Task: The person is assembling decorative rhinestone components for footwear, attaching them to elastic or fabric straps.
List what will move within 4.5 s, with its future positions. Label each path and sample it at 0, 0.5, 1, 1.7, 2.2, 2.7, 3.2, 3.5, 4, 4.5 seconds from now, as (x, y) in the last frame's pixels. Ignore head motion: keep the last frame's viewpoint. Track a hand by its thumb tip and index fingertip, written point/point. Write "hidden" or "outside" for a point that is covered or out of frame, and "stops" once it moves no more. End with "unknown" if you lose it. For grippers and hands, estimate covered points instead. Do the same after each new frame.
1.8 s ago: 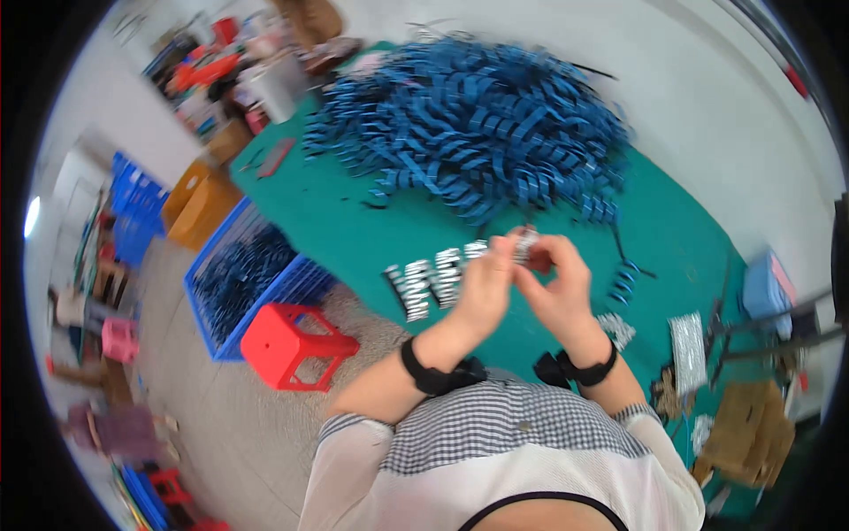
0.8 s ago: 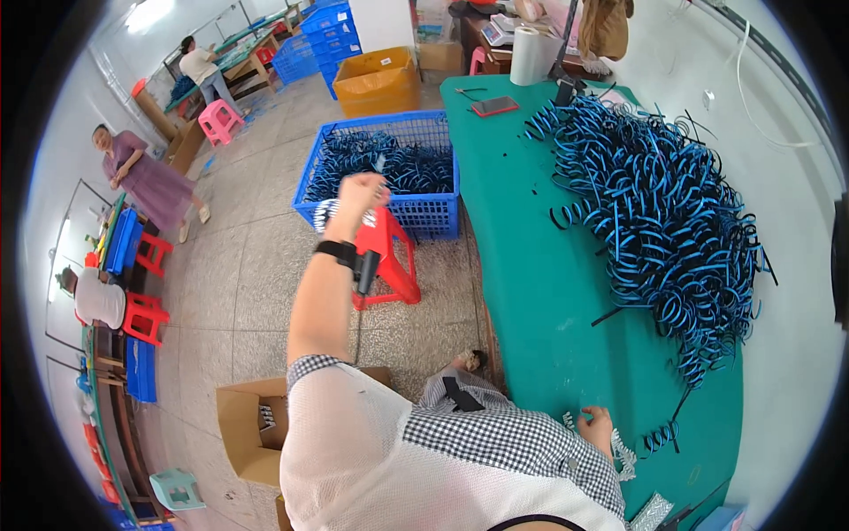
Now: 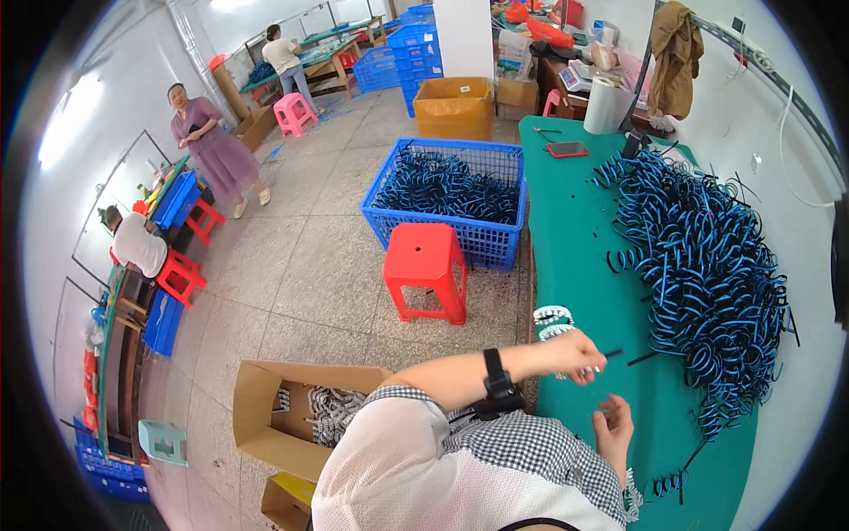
rhinestone-covered spiral strap: (557, 332) (582, 346) (585, 353) (628, 371) (604, 379) (531, 314) (557, 307) (535, 310) (551, 342) (555, 330)
long rhinestone trim strip: (633, 498) (633, 498) (633, 498) (633, 498) (633, 498) (633, 498) (630, 493) (677, 509) (675, 485) (637, 470)
left hand: (600, 359)/(597, 368) (618, 405)/(609, 410) (619, 424)/(607, 427) (594, 455)/(590, 432) (575, 447)/(576, 426) (593, 372)/(592, 369) (631, 384)/(630, 380) (619, 377)/(619, 373) (602, 381)/(600, 378) (596, 367)/(595, 363)
right hand: (596, 415)/(608, 401) (614, 420)/(621, 405) (632, 423)/(626, 418) (628, 406)/(613, 405) (603, 404)/(592, 400) (620, 528)/(618, 528) (613, 498)/(613, 509) (681, 508)/(685, 500) (701, 507)/(702, 499) (618, 424)/(636, 405)

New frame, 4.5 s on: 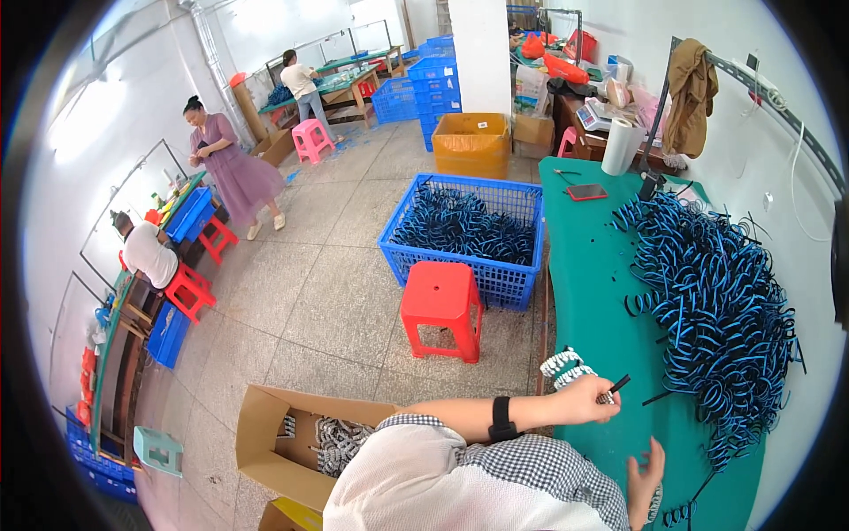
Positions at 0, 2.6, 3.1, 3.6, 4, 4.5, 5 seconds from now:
rhinestone-covered spiral strap: (570, 372) (389, 476) (389, 476) (389, 476) hidden hidden hidden
long rhinestone trim strip: (655, 500) (655, 500) (655, 500) (655, 500) (655, 500) (651, 495) (666, 487)
right hand: (631, 463)/(649, 445) (417, 468)/(412, 460) (517, 467)/(508, 461) (509, 469)/(506, 471) (580, 508)/(579, 511) (654, 505)/(650, 508) (661, 479)/(663, 474)

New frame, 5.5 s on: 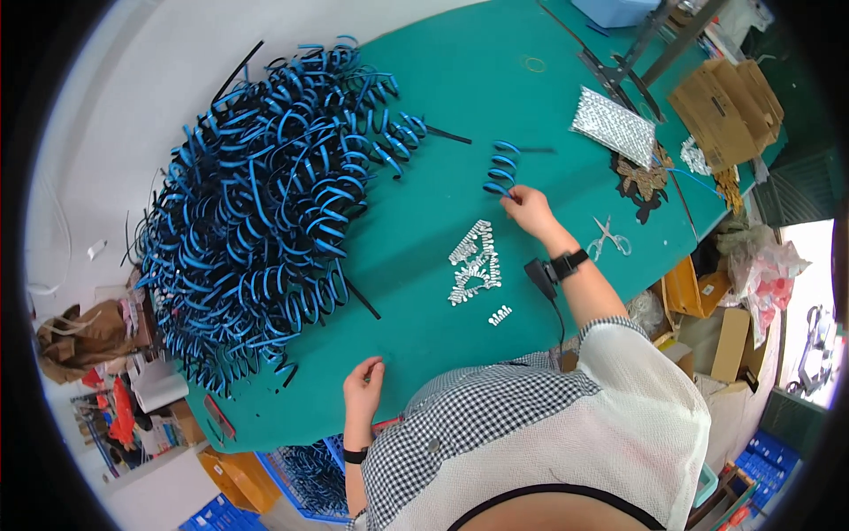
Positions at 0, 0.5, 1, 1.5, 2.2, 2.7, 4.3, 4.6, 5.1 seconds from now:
black spiral strap with blue backing: (503, 167) (370, 327) (299, 434) (269, 462) (273, 480) (288, 463) (346, 474) (347, 479) (355, 487)
left hand: (379, 365)/(377, 360) (374, 375)/(366, 359) (323, 453)/(313, 447) (281, 480)/(283, 471) (288, 490)/(293, 484) (318, 505)/(312, 500) (363, 482)/(356, 478) (365, 488)/(353, 486) (368, 493)/(368, 491)
right hand: (508, 200)/(510, 195) (406, 308)/(391, 328) (306, 431)/(301, 443) (265, 456)/(272, 463) (268, 481)/(278, 487) (282, 466)/(287, 467) (339, 460)/(344, 465) (343, 468)/(349, 476) (357, 486)/(348, 486)

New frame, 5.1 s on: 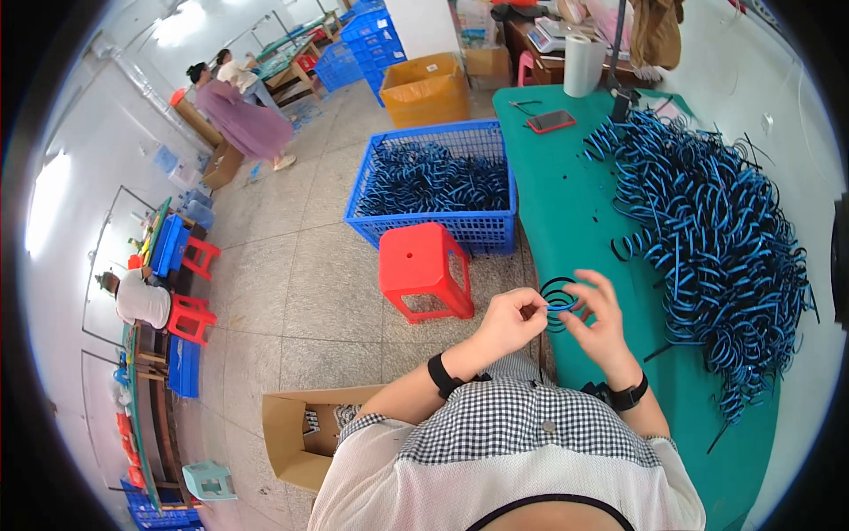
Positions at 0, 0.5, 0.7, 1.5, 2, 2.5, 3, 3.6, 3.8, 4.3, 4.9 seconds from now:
black spiral strap with blue backing: (558, 301) (550, 294) (552, 296) (565, 287) (571, 277) (608, 278) (634, 276) (632, 259) (631, 260) (630, 267) (629, 260)
left hand: (544, 311)/(543, 310) (539, 286)/(548, 279) (543, 290)/(551, 283) (549, 284)/(553, 277) (546, 276)/(553, 271) (607, 264)/(606, 267) (622, 282)/(630, 271) (620, 282)/(625, 275) (618, 281)/(624, 273) (619, 288)/(631, 281) (618, 283)/(624, 275)
right hand: (568, 309)/(572, 300) (558, 296)/(556, 282) (559, 301)/(557, 287) (576, 298)/(570, 283) (578, 294)/(575, 285) (622, 281)/(628, 268) (643, 287)/(651, 279) (636, 290)/(649, 285) (636, 290)/(651, 288) (639, 295)/(648, 289) (633, 291)/(645, 287)

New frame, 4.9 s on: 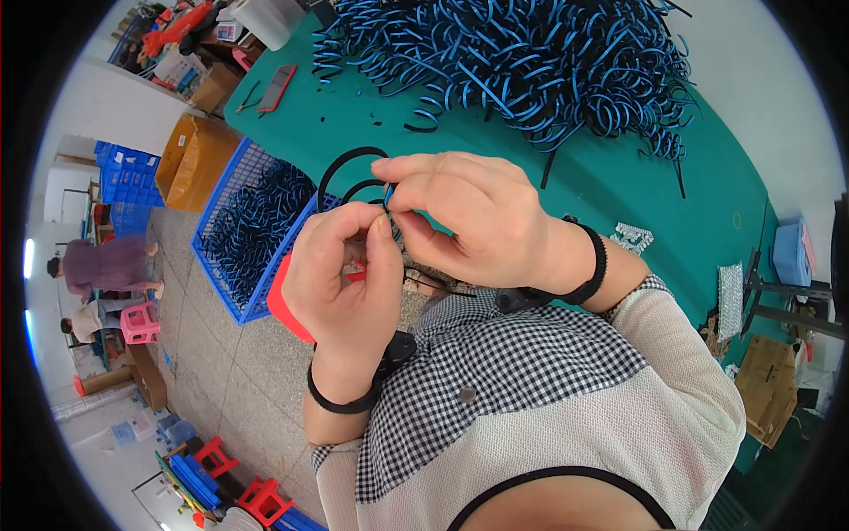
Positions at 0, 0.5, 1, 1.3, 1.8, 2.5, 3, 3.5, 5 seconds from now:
black spiral strap with blue backing: (362, 192) (395, 219) (354, 211) (348, 240) (339, 194) (343, 169) (364, 174) (358, 207) (277, 189)
left hand: (382, 222)/(373, 213) (361, 227)/(353, 214) (245, 217)/(257, 194) (214, 239)/(227, 202) (183, 191)/(194, 166) (200, 199)/(214, 170) (235, 185)/(251, 160) (291, 183)/(296, 168) (161, 264)/(157, 245)
right hand: (406, 213)/(407, 201) (432, 177)/(435, 175) (504, 116)/(492, 126) (488, 102)/(481, 105) (427, 261)/(415, 266) (495, 185)/(491, 194) (411, 175)/(409, 153) (439, 160)/(445, 161) (552, 128)/(555, 133)

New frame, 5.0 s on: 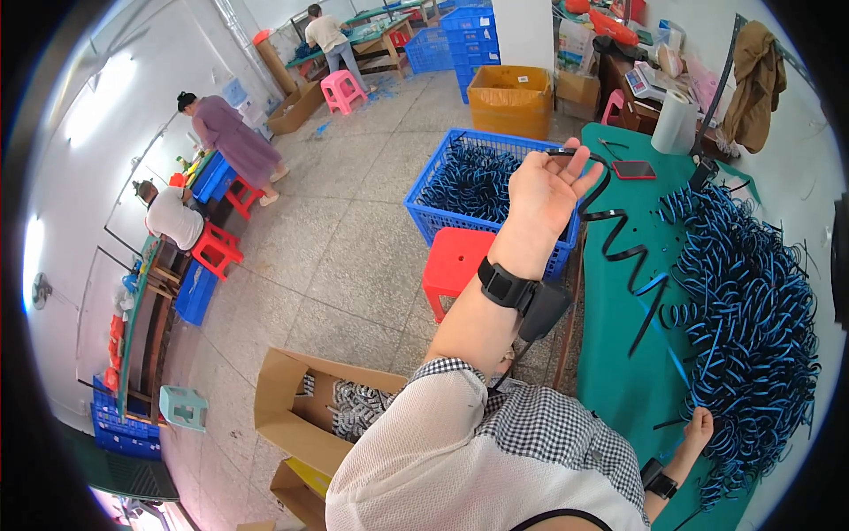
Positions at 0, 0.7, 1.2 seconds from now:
black spiral strap with blue backing: (617, 239) (628, 235) (662, 272)
left hand: (551, 152)/(567, 147) (575, 154)/(601, 144) (642, 202)/(660, 189)
right hand: (701, 409)/(697, 413) (648, 400)/(656, 389) (634, 323)/(636, 322)

